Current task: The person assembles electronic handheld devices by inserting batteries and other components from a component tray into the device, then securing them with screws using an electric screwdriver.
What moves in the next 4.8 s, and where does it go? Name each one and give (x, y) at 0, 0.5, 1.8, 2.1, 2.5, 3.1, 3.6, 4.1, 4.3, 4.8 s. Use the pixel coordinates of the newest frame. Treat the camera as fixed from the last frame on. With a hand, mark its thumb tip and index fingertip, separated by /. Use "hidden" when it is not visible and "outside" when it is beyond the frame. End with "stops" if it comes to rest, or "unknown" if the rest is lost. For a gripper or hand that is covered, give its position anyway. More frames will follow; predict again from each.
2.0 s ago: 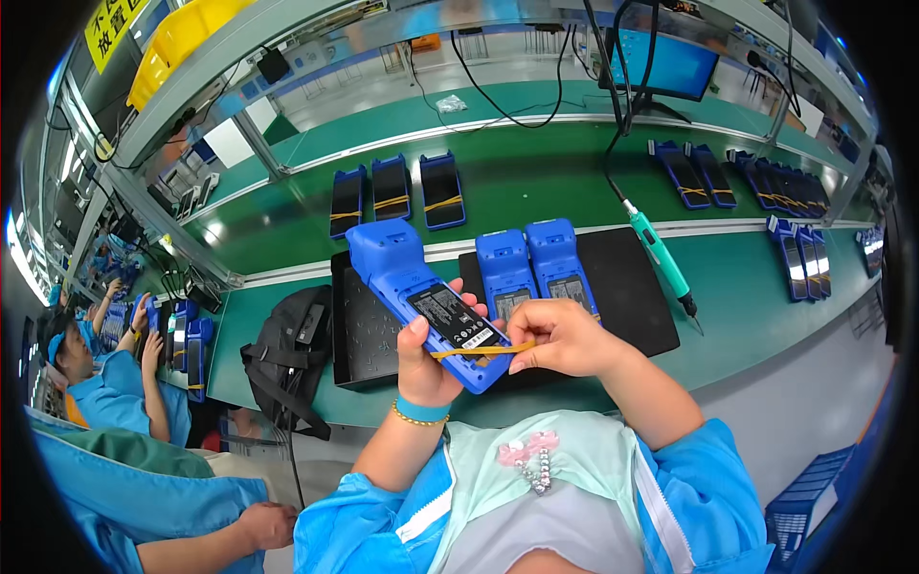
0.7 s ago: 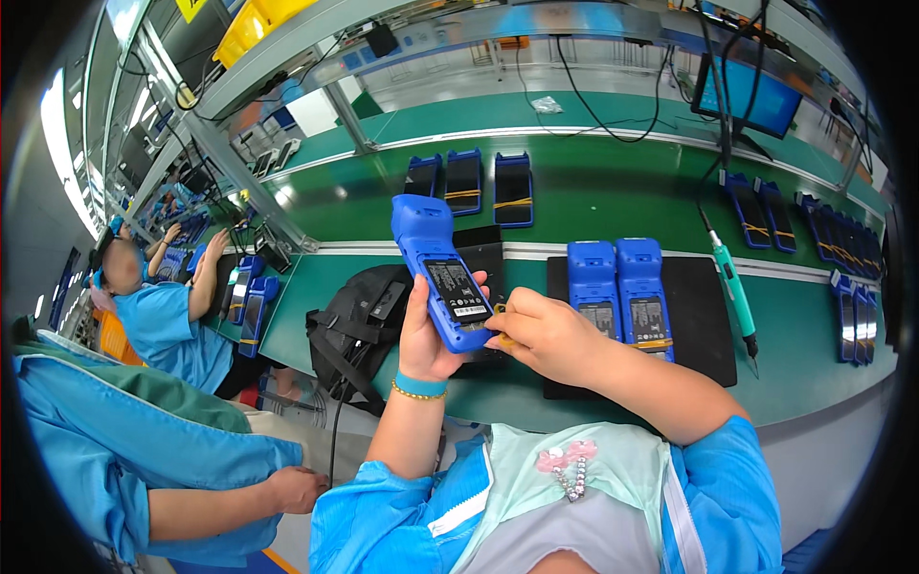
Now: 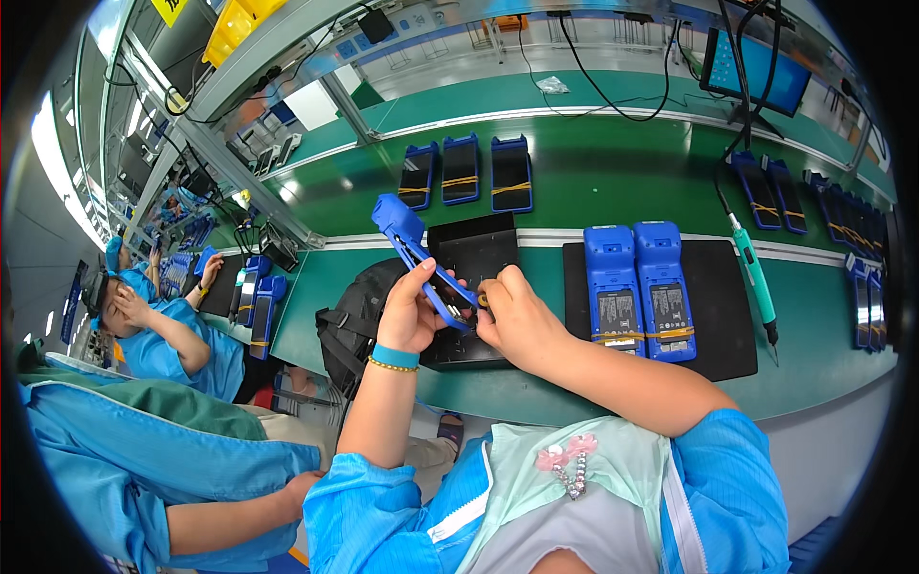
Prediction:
yellow rubber band: (482, 298) (483, 320) (484, 311) (490, 291) (491, 297) (480, 294) (525, 304) (574, 315) (637, 276) (678, 307)
left hand: (425, 261)/(442, 269) (399, 282)/(441, 256) (413, 301)/(451, 255) (412, 301)/(449, 252) (410, 288)/(454, 258) (415, 292)/(456, 264) (406, 279)/(451, 259) (377, 272)/(462, 254) (371, 270)/(453, 246) (395, 280)/(463, 254)
right hand: (480, 318)/(487, 297) (479, 296)/(479, 309) (466, 288)/(480, 301) (467, 286)/(474, 302) (477, 300)/(475, 286) (482, 300)/(476, 291) (499, 289)/(506, 286) (569, 295)/(566, 304) (644, 270)/(632, 268) (679, 311)/(671, 301)

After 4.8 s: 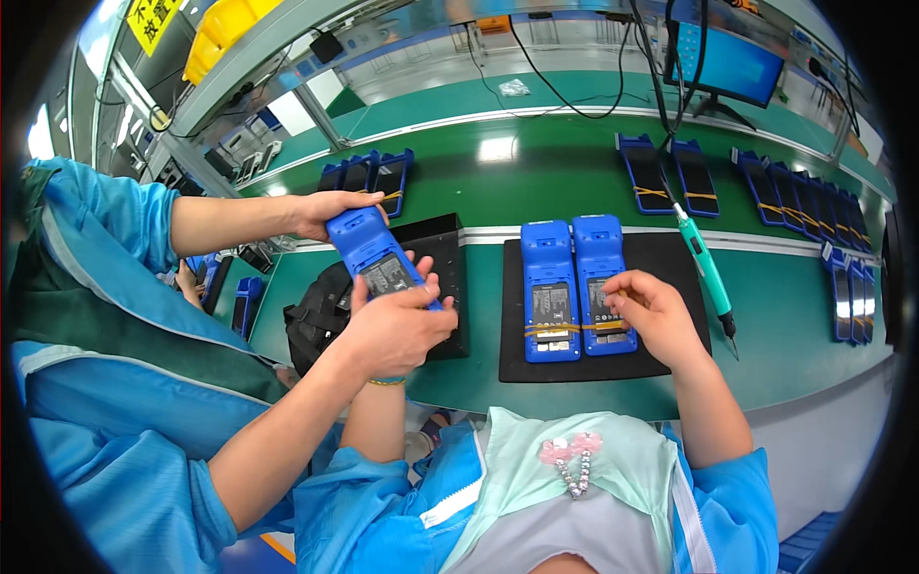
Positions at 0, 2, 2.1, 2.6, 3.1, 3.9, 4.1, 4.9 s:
blue handheld terminal: (378, 263) (405, 268) (409, 267) (436, 181) (466, 146) (465, 164) stops
yellow rubber band: (613, 298) (543, 281) (539, 300) hidden hidden (482, 169) (459, 167) (459, 167)
left hand: (343, 277)/(404, 253) (387, 269)/(424, 256) (388, 267)/(428, 254) (413, 180)/(462, 182) (444, 153)/(450, 171) (392, 197)/(417, 190) (414, 259)/(438, 236) (561, 366)/(550, 277)
right hand: (614, 302)/(606, 293) (550, 301)/(529, 287) (540, 303)/(527, 290) (444, 207)/(463, 215) (479, 185)/(499, 175) (482, 165)/(472, 163) (486, 172)/(480, 164) (599, 369)/(627, 285)

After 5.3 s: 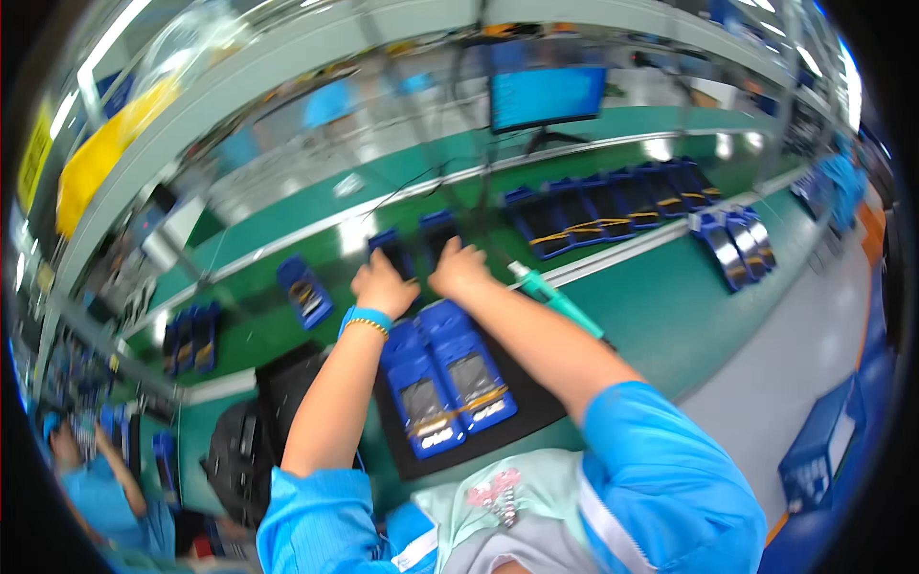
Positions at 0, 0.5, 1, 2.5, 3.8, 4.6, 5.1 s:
blue handheld terminal: (467, 366) (467, 366) (467, 366) (467, 366) (487, 358) (479, 355) (497, 363)
yellow rubber band: (484, 399) (484, 399) hidden (481, 401) (497, 413) (504, 410) (487, 435)
blue terminal with black screen and rubber band: (391, 254) (354, 270) (588, 321) (642, 297) stops
blue terminal with black screen and rubber band: (441, 237) (414, 261) (653, 283) (680, 275) stops
left hand: (414, 286)/(372, 255) (363, 261)/(360, 272) (592, 408)/(553, 304) (477, 440)/(468, 410) (483, 434)/(472, 423) (485, 428)/(481, 429) (484, 444)/(480, 443)
right hand: (431, 277)/(461, 239) (415, 304)/(453, 247) (666, 329)/(687, 269) (503, 402)/(497, 390) (509, 410)/(511, 401) (523, 416)/(528, 414) (505, 424)/(510, 361)

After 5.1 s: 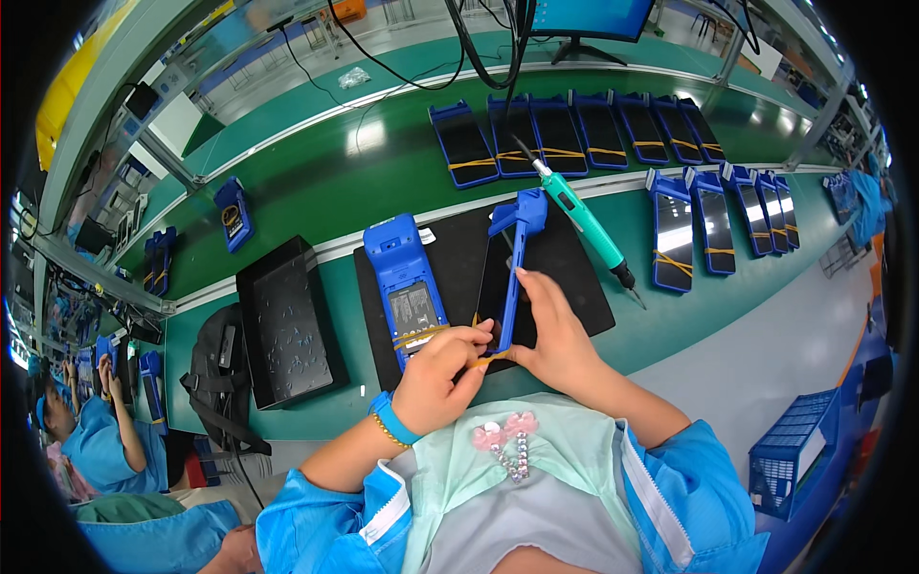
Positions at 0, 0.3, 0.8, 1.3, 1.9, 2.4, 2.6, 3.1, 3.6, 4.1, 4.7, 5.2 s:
blue handheld terminal: (508, 273) (499, 269) (491, 259) (247, 329) (219, 345) (223, 326) (231, 313) (235, 303) stops
yellow rubber band: (487, 356) (480, 353) (486, 341) (505, 327) stops
left hand: (482, 366)/(477, 364) (475, 387)/(476, 379) (488, 396)/(488, 351) (242, 337)/(255, 293) (206, 345)/(242, 328) (234, 324)/(223, 322) (242, 308)/(224, 308) (257, 303)/(230, 305) (262, 304)/(228, 302) stops
right hand: (508, 344)/(524, 273) (505, 360)/(511, 260) (505, 293)/(500, 224) (321, 414)/(263, 317) (285, 390)/(260, 360) (297, 378)/(272, 343) (289, 360)/(274, 337) (298, 352)/(289, 336) (293, 338)/(286, 309) (276, 332)/(290, 333) (274, 334)/(288, 336) (283, 336)/(284, 335)

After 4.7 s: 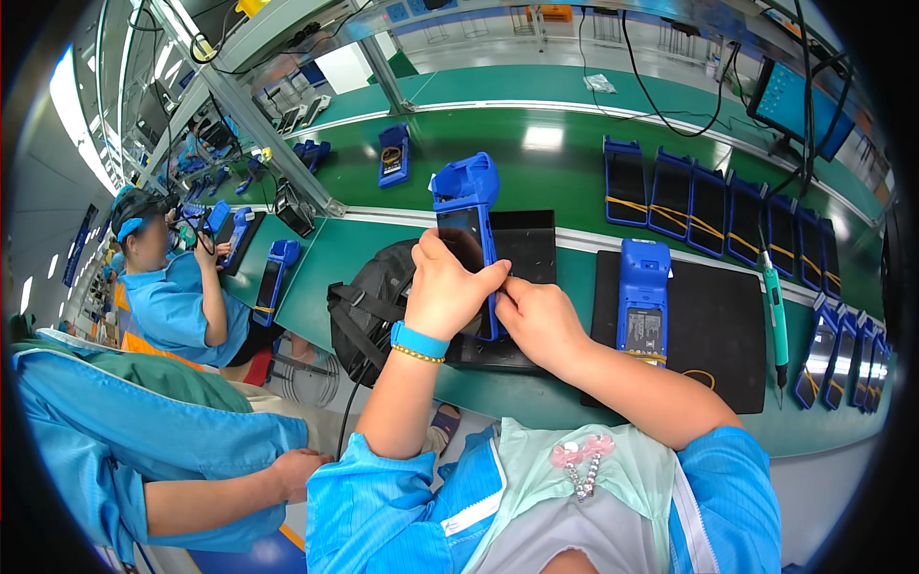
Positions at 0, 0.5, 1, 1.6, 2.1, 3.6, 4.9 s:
blue handheld terminal: (470, 244) (467, 243) (474, 256) (459, 256) (473, 261) (499, 253) (489, 258)
left hand: (501, 266)/(447, 238) (500, 267)/(442, 237) (490, 272)/(457, 248) (441, 256)/(474, 249) (442, 266)/(492, 242) (509, 280)/(508, 241) (487, 281)/(499, 259)

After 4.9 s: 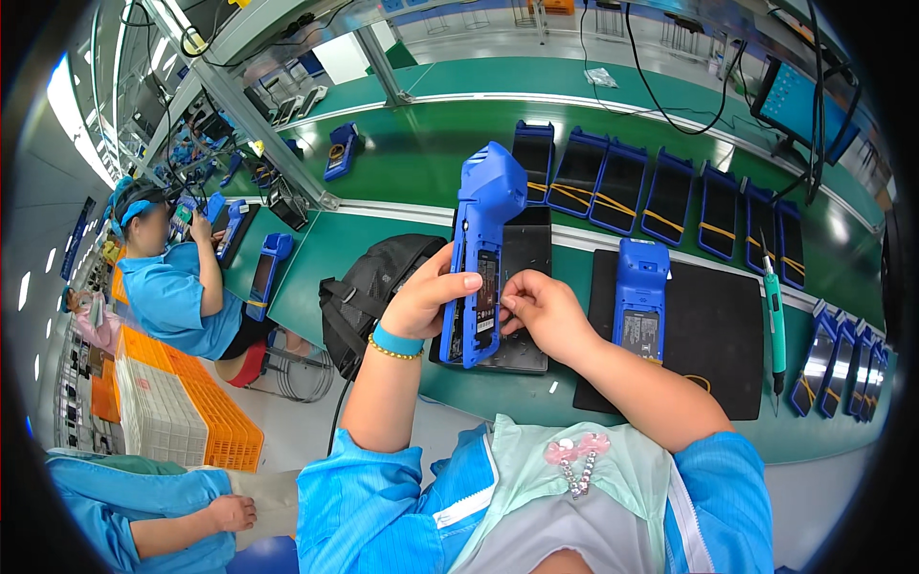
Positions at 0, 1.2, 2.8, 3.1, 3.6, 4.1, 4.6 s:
blue handheld terminal: (480, 255) (453, 256) (637, 332) (634, 317) (638, 284) (664, 291) (752, 330)
yellow rubber band: (696, 383) (696, 383) (670, 361) (690, 365) (719, 373) (762, 359) (761, 414)
left hand: (477, 279)/(491, 256) (426, 267)/(471, 248) (603, 337)/(659, 334) (603, 321)/(655, 327) (658, 312)/(673, 304) (683, 338)/(691, 308) (720, 452)/(751, 379)
right hand: (502, 299)/(502, 303) (491, 324)/(507, 283) (671, 331)/(675, 329) (708, 347)/(704, 339) (657, 434)/(689, 404) (700, 423)/(728, 377) (719, 416)/(780, 336)

